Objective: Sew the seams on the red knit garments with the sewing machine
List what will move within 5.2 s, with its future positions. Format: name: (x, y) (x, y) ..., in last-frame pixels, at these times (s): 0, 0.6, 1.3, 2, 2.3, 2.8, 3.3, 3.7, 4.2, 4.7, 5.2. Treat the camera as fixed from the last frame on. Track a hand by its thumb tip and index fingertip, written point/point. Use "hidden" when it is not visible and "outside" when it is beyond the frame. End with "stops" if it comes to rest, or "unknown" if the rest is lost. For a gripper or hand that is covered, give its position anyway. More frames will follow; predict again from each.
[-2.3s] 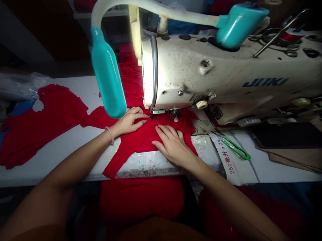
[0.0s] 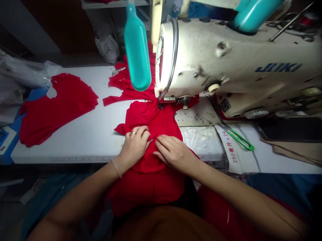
red knit garment: (153, 129) (156, 135) (154, 134) (161, 137) (160, 137) (156, 128) (162, 124) (163, 123) (158, 130) (164, 130) (161, 129)
left hand: (147, 136)/(146, 135) (160, 169)/(156, 155) (158, 173)/(155, 148) (157, 154)/(162, 149) (158, 156)/(163, 151) (148, 150)/(161, 144) (148, 132)/(159, 125) (150, 118)/(158, 114) (160, 131)/(160, 125) (161, 132)/(164, 130) (165, 138)/(168, 136)
right hand: (155, 154)/(155, 146) (158, 172)/(154, 168) (158, 173)/(152, 169) (167, 167)/(164, 158) (168, 167)/(164, 158) (175, 155)/(170, 146) (189, 155)/(192, 156) (174, 159)/(174, 160) (164, 159)/(160, 145) (158, 167)/(155, 152) (158, 166)/(154, 154)

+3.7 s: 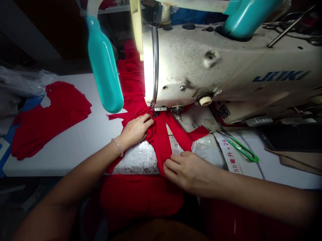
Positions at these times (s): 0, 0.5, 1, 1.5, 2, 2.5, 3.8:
red knit garment: (157, 133) (152, 141) (158, 141) (155, 139) (154, 136) (152, 137) (153, 132)
left hand: (144, 127)/(153, 123) (154, 142)/(154, 135) (155, 144)/(158, 140) (159, 150)/(162, 148) (152, 147)/(158, 143) (148, 132)/(155, 129) (152, 130)/(156, 120)
right hand: (169, 174)/(169, 175) (158, 173)/(154, 157) (153, 182)/(149, 165) (153, 181)/(148, 167) (166, 150)/(160, 143) (159, 136)/(155, 130) (159, 128)/(157, 116)

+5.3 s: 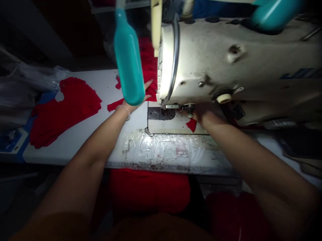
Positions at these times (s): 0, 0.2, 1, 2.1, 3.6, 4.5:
red knit garment: (66, 109) (66, 109) (137, 153) (174, 162) (159, 144) (155, 144)

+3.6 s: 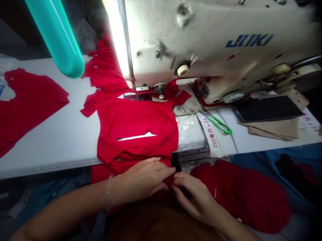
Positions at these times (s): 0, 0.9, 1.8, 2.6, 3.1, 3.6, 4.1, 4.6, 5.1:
red knit garment: (136, 131) (135, 129) (135, 128) (137, 129) (142, 117) (144, 118) (140, 119) (142, 125) (144, 125)
left hand: (168, 182)/(172, 175) (95, 147)/(98, 151) (134, 98)/(135, 98) (132, 128)/(139, 126) (134, 106)/(139, 106) (133, 106)/(138, 106) (130, 101)/(136, 102) (136, 113)/(139, 113) (136, 116)/(139, 111)
right hand: (173, 183)/(171, 184) (132, 163)/(127, 153) (143, 123)/(138, 123) (147, 128)/(142, 120) (154, 102)/(158, 104) (246, 101)/(242, 102) (180, 117)/(177, 105) (147, 107)/(146, 99) (148, 115)/(143, 100)

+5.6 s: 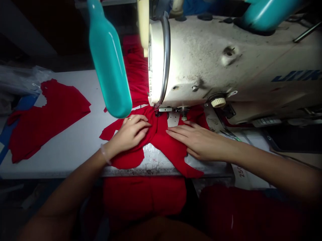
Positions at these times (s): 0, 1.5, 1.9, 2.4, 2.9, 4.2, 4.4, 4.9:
red knit garment: (156, 137) (156, 148) (156, 145) (158, 147) (154, 140) (159, 143) (158, 144) (158, 140)
left hand: (143, 128)/(148, 127) (148, 168)/(156, 157) (148, 159)/(153, 152) (156, 168)/(162, 162) (154, 154)/(160, 150) (156, 140)/(157, 132) (154, 139)/(156, 135) (161, 150)/(163, 147)
right hand: (182, 140)/(165, 134) (155, 209)/(146, 199) (170, 180)/(166, 175) (167, 183)/(168, 177) (169, 161)/(165, 152) (169, 154)/(166, 148) (168, 170)/(165, 159) (160, 183)/(156, 168)

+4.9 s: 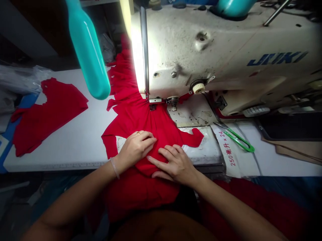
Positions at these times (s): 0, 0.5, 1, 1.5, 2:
red knit garment: (151, 133) (153, 132) (148, 129) (149, 124) (153, 121)
left hand: (154, 141)/(157, 139) (150, 139)/(155, 137) (146, 122)/(150, 119) (142, 118)/(144, 110) (151, 125)/(151, 117)
right hand: (153, 173)/(149, 158) (153, 169)/(154, 148) (148, 144)/(151, 128) (153, 127)/(157, 129) (158, 123)/(156, 110)

